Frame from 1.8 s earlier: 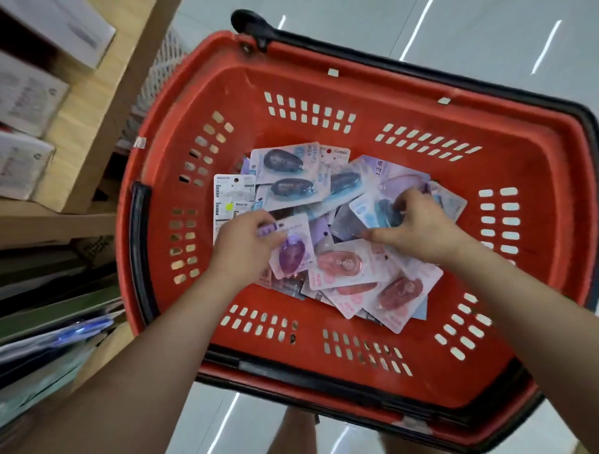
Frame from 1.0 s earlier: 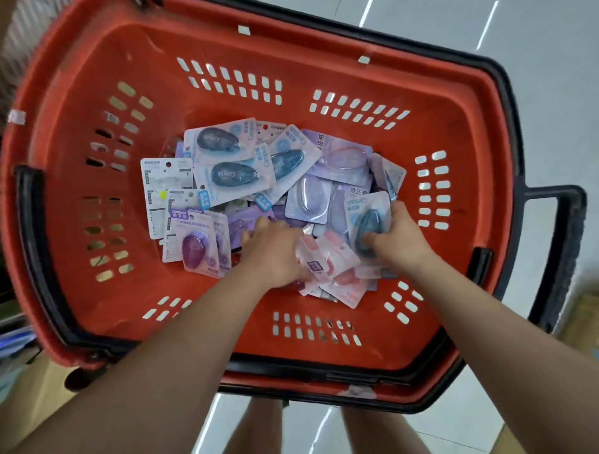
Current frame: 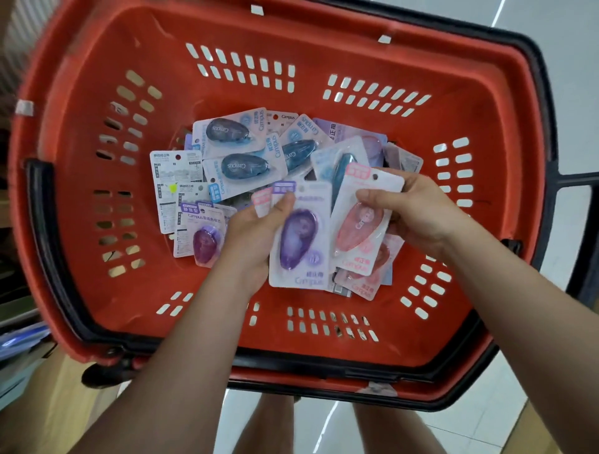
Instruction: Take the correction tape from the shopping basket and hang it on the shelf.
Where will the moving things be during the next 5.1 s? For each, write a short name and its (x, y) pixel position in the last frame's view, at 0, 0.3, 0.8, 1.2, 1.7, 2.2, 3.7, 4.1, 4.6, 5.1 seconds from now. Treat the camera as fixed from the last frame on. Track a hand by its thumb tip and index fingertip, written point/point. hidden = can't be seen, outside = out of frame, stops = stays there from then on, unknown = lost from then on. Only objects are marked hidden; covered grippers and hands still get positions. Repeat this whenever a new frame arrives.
pink correction tape pack: (361, 221) (358, 213) (402, 221) hidden hidden hidden hidden hidden hidden hidden
pink correction tape pack: (264, 202) (296, 272) (223, 200) (252, 311) hidden hidden hidden hidden hidden hidden
blue correction tape pack: (341, 167) (320, 157) (343, 179) (305, 155) hidden hidden hidden hidden hidden hidden
purple correction tape pack: (300, 235) (311, 218) (272, 230) (249, 199) hidden hidden hidden hidden hidden hidden
left hand: (294, 198)/(297, 201) (285, 179)/(293, 185) (250, 185)/(262, 191) (190, 76)/(222, 115) unknown
right hand: (356, 197)/(354, 182) (347, 176)/(338, 179) (377, 191)/(380, 175) (359, 192)/(357, 171) unknown

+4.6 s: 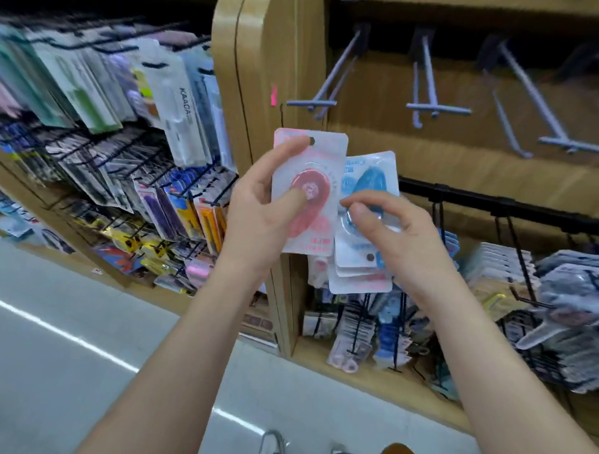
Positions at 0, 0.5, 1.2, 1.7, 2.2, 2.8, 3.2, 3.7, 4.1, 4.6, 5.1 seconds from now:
pink correction tape pack: (308, 193) (387, 184) (406, 177) (402, 129) (408, 118) stops
pink correction tape pack: (359, 285) (407, 275) (420, 274) (442, 298) (461, 327) (511, 330) (571, 329) (547, 321) (556, 322) (536, 325) (525, 314)
blue correction tape pack: (368, 206) (428, 208) (451, 198) (458, 225) (433, 218) (414, 250) (469, 223) (472, 217) (486, 218) (470, 207) (470, 159)
purple correction tape pack: (356, 271) (387, 263) (423, 254) (430, 231) (476, 292) (511, 256) outside (575, 239) (581, 251) (560, 255) (559, 250)
left hand: (303, 194)/(308, 145) (387, 142)/(373, 108) (400, 194)/(398, 143) (401, 146)/(396, 127) (409, 177)/(413, 182) (434, 234)/(428, 220) (480, 226)/(472, 208) (480, 206)/(494, 151) (504, 198)/(486, 133) (498, 151)/(510, 147) (472, 184)/(462, 143)
right hand: (346, 203)/(339, 207) (406, 198)/(389, 193) (430, 190)/(418, 189) (451, 228)/(501, 172) (456, 269)/(434, 217) (467, 248)/(468, 217) (575, 222)/(563, 196) (546, 213)/(526, 205) (541, 211)/(523, 218) (505, 221)/(510, 227) (527, 229)/(566, 187)

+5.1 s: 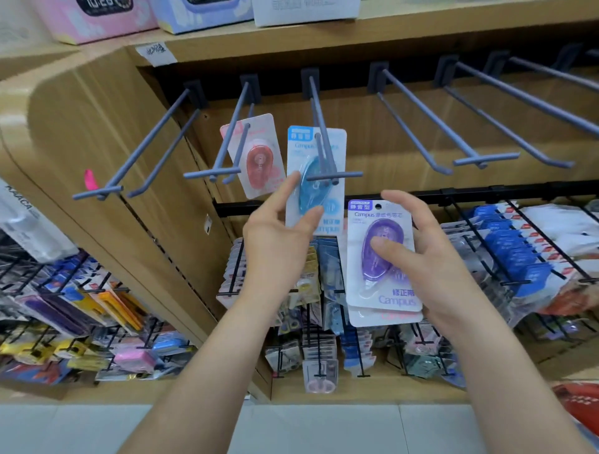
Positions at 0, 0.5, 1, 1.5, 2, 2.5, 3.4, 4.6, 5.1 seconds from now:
pink correction tape pack: (384, 316) (382, 324) (397, 307) (437, 301) (439, 300) (455, 270) (256, 246) (247, 184) (251, 180)
blue correction tape pack: (315, 181) (316, 149) stops
purple correction tape pack: (382, 255) (366, 253) (366, 248) (435, 221) (424, 220) (398, 182) (406, 179) stops
left hand: (318, 206)/(299, 171) (336, 217)/(334, 208) (368, 208)/(376, 210) (439, 173)/(444, 175) (416, 219)/(420, 202) (393, 208)/(379, 195) (237, 203)/(241, 204) (243, 201)/(243, 191) (244, 289)/(256, 282)
right hand: (367, 236)/(378, 193) (362, 252)/(377, 210) (380, 277)/(366, 265) (430, 248)/(412, 256) (431, 245)/(411, 257) (448, 260)/(500, 219) (286, 263)/(283, 278) (302, 247)/(291, 237) (349, 322)/(339, 318)

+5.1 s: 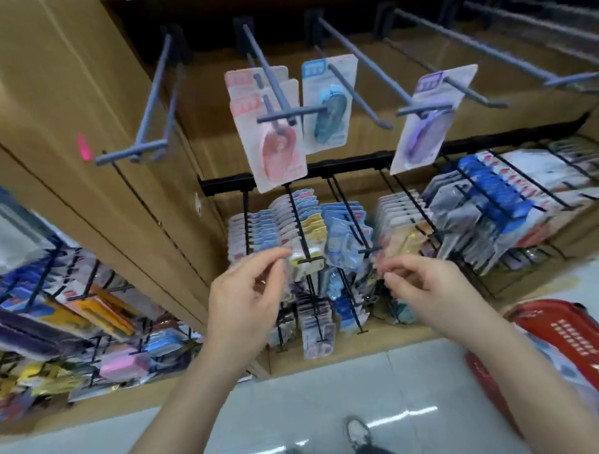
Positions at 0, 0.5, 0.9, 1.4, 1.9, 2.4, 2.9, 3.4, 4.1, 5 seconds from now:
blue correction tape pack: hidden hidden hidden (583, 363) (583, 363) (583, 363) (583, 363) (583, 363) (583, 363) (567, 347)
blue correction tape pack: hidden hidden (543, 350) (543, 350) (543, 350) (543, 350) (543, 350) (543, 350) (543, 350) (561, 344)
lavender correction tape pack: hidden hidden (589, 392) (589, 392) (589, 392) (589, 392) (589, 392) (585, 388) (593, 398) (577, 398)
lavender correction tape pack: hidden hidden (564, 390) (564, 390) (564, 390) (561, 386) (573, 400) (598, 420) outside (598, 394)
lavender correction tape pack: hidden hidden hidden (581, 409) (581, 409) (570, 405) (596, 421) (585, 424) (584, 409) hidden
left hand: (279, 260)/(292, 250) (442, 344)/(442, 343) (585, 376)/(598, 382) (575, 349)/(579, 353) (552, 380)/(545, 373) (561, 381)/(560, 378) (566, 388)/(564, 382) (575, 393)/(594, 389) outside/(595, 396) (550, 347)/(564, 341)
right hand: (384, 277)/(375, 274) (589, 447)/(574, 431) outside outside (576, 398)/(595, 414) (568, 391)/(595, 403) (598, 410)/outside (592, 415)/outside outside/(595, 397) (582, 388)/(584, 383)

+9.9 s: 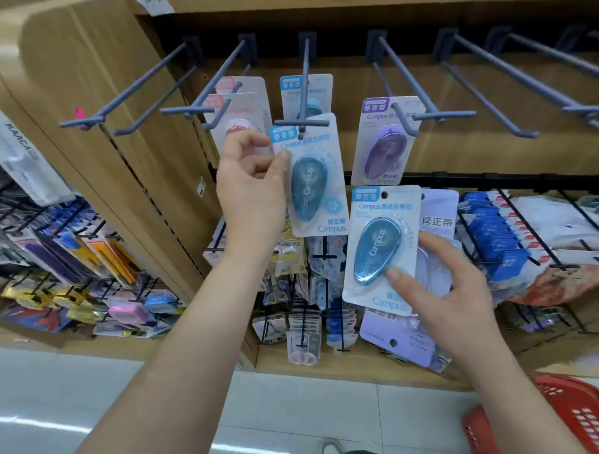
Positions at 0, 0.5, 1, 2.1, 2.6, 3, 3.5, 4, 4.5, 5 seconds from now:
blue correction tape pack: (311, 178) (305, 97) stops
blue correction tape pack: (381, 249) (334, 261) (309, 205) (307, 190) (304, 141) stops
lavender correction tape pack: (404, 314) (373, 318) (352, 289) (344, 280) (364, 268) (338, 257) (266, 246) (198, 235) (136, 196) (134, 193)
lavender correction tape pack: (438, 213) (383, 217) (363, 187) (358, 192) (382, 188) (338, 191) (311, 196) (225, 196) (165, 270) (146, 276)
lavender correction tape pack: hidden hidden hidden hidden hidden (346, 315) (330, 288) (244, 302) (173, 305) (152, 317)
left hand: (283, 151)/(274, 144) (324, 196)/(330, 200) (297, 141)/(300, 140) (299, 216)/(288, 170) (309, 204)/(303, 178) (332, 276)/(332, 256) (239, 242)/(254, 245) (161, 207)/(161, 193) (115, 135)/(108, 141) (134, 131)/(117, 129)
right hand: (389, 275)/(399, 238) (343, 292)/(347, 249) (329, 242)/(321, 217) (331, 219)/(324, 208) (360, 215)/(414, 175) (363, 213)/(334, 218) (306, 256)/(311, 211) (221, 251)/(228, 236) (157, 231)/(151, 244) (149, 245)/(136, 258)

